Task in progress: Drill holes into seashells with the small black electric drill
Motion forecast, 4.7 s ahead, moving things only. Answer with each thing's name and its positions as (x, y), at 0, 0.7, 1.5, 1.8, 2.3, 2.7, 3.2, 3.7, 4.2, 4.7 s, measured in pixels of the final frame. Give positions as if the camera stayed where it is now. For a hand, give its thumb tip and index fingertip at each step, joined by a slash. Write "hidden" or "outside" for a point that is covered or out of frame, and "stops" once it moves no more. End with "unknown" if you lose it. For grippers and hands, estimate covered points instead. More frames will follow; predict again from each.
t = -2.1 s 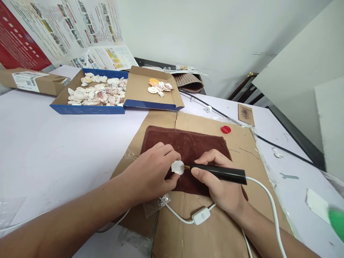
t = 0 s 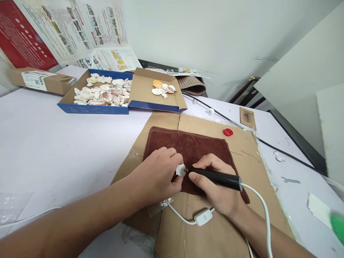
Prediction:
small black electric drill: (215, 178) (213, 177) (216, 174) (219, 174) (220, 173) (220, 173) (220, 174) (238, 164) (242, 162) (243, 160)
left hand: (176, 173)/(176, 173) (175, 173)/(175, 174) (176, 172)/(180, 170) (178, 172)/(181, 169) (178, 173)/(180, 170) (178, 173)/(181, 170) (178, 173)/(181, 170) (181, 178)/(193, 173) (204, 230)/(199, 225) (201, 225)/(198, 225)
right hand: (192, 170)/(197, 173) (191, 170)/(196, 174) (193, 169)/(197, 171) (195, 168)/(198, 170) (196, 167)/(200, 170) (197, 167)/(200, 170) (196, 167)/(200, 170) (214, 156)/(220, 159) (221, 152)/(226, 156) (224, 151)/(228, 155)

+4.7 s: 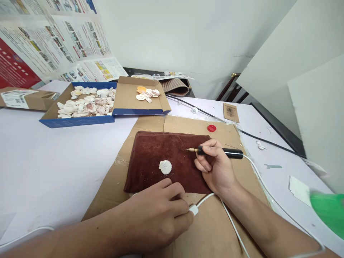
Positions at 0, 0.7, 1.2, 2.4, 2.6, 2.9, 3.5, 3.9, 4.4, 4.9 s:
small black electric drill: (219, 152) (218, 151) (215, 155) (199, 164) (196, 166) (194, 165) (215, 162) (205, 165) (201, 170) (198, 171)
white inline cord switch: (192, 211) (192, 210) (193, 211) (182, 216) (180, 216) (180, 217) (184, 213) stops
left hand: (186, 219)/(184, 220) (185, 219)/(180, 222) (186, 219)/(179, 224) (171, 217)/(179, 222) (170, 219)/(177, 222) (171, 218)/(179, 222) (172, 163)/(175, 155) (169, 164)/(173, 164) (176, 170)/(179, 165) (175, 170)/(180, 170)
right hand: (202, 146)/(206, 149) (201, 147)/(206, 150) (197, 151)/(203, 152) (179, 164)/(186, 161) (177, 164)/(180, 158) (177, 164)/(176, 153) (201, 164)/(194, 155) (198, 169)/(192, 157) (194, 179)/(191, 162) (195, 185)/(190, 164)

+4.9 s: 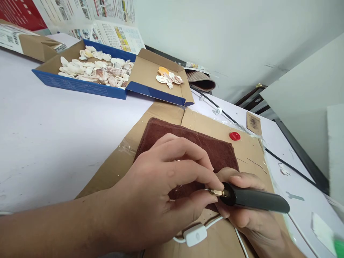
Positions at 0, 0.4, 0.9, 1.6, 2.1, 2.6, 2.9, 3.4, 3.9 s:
small black electric drill: (252, 199) (250, 198) (251, 197) (251, 195) (256, 183) (243, 201) (244, 200) (252, 198) (308, 184)
white scallop seashell: (180, 171) (180, 171) (180, 171) (180, 171) (180, 171) (186, 173) (189, 173) (190, 168) (179, 156)
left hand: (210, 184)/(220, 188) (216, 194)/(217, 188) (210, 184)/(217, 185) (211, 184)/(216, 185) (178, 172)/(181, 165) (183, 176)/(188, 169) (185, 175)/(190, 170) (185, 172)/(192, 163) (187, 156)/(178, 149)
right hand: (243, 218)/(238, 183) (244, 216)/(238, 178) (242, 216)/(236, 179) (239, 216)/(232, 177) (235, 173)/(226, 163) (206, 184)/(212, 181) (207, 185)/(211, 179) (217, 182)/(218, 175) (291, 160)/(278, 157)

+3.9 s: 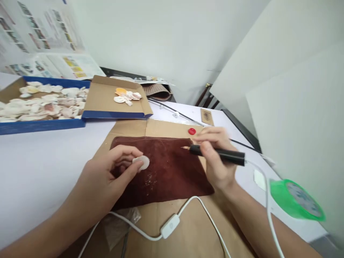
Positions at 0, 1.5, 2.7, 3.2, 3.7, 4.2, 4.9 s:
small black electric drill: (215, 154) (218, 147) (231, 146) (228, 143) (223, 145) (214, 148) (205, 148)
white scallop seashell: (141, 163) (143, 177) (144, 176) (145, 175) (144, 176) (144, 175) (150, 176)
left hand: (146, 161)/(141, 157) (146, 172)/(150, 174) (147, 172)/(150, 174) (146, 172)/(151, 174) (146, 173)/(150, 177) (146, 173)/(150, 176) (145, 171)/(154, 171)
right hand: (205, 142)/(200, 142) (208, 148)/(219, 157) (219, 153)/(221, 150) (214, 146)/(217, 151) (210, 146)/(206, 145) (209, 153)/(213, 157) (191, 144)/(188, 142)

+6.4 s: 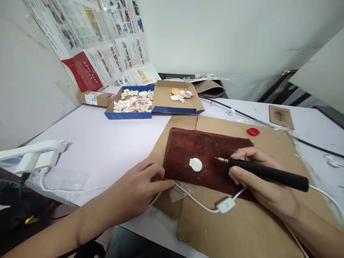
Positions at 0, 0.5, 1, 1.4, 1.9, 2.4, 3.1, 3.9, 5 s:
small black electric drill: (266, 173) (263, 175) (274, 173) (294, 170) (279, 162) (273, 158) (273, 161) (238, 173) (233, 170)
white inline cord switch: (226, 205) (226, 205) (226, 205) (226, 207) (227, 210) (227, 209) (226, 211) (226, 213) (227, 215)
left hand: (154, 180)/(173, 185) (140, 176)/(163, 180) (155, 169)/(167, 172) (223, 213)/(221, 214) (220, 214)/(211, 218) (221, 208)/(216, 218) (218, 214)/(213, 222) (216, 219)/(207, 221) (213, 224)/(207, 222)
right hand: (229, 164)/(231, 159) (230, 166)/(228, 167) (246, 166)/(243, 162) (283, 169)/(262, 158) (262, 164)/(253, 154) (260, 160)/(251, 152) (258, 164)/(251, 153) (219, 171)/(214, 162) (214, 167)/(212, 163)

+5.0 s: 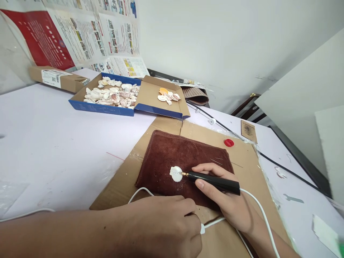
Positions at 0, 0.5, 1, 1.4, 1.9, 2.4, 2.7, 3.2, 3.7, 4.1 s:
small black electric drill: (212, 182) (217, 181) (219, 181) (223, 179) (221, 178) (226, 180) (231, 197) (232, 196) (229, 196) (229, 197)
white scallop seashell: (176, 173) (176, 173) (176, 173) (176, 173) (176, 173) (176, 174) (179, 175) (186, 183) stops
left hand: (187, 240)/(181, 239) (189, 238)/(181, 240) (191, 231)/(183, 234) (191, 233)/(184, 233) (190, 234)/(182, 236) (176, 177)/(172, 173) (176, 178)/(174, 177) (182, 186)/(186, 182) (181, 183)/(183, 185) (182, 184)/(182, 187)
right hand: (195, 178)/(192, 172) (201, 176)/(198, 172) (202, 176)/(198, 171) (207, 173)/(203, 164) (205, 173)/(201, 164) (209, 177)/(203, 161) (204, 183)/(206, 172) (204, 186)/(209, 189) (201, 186)/(205, 186) (200, 187)/(204, 187)

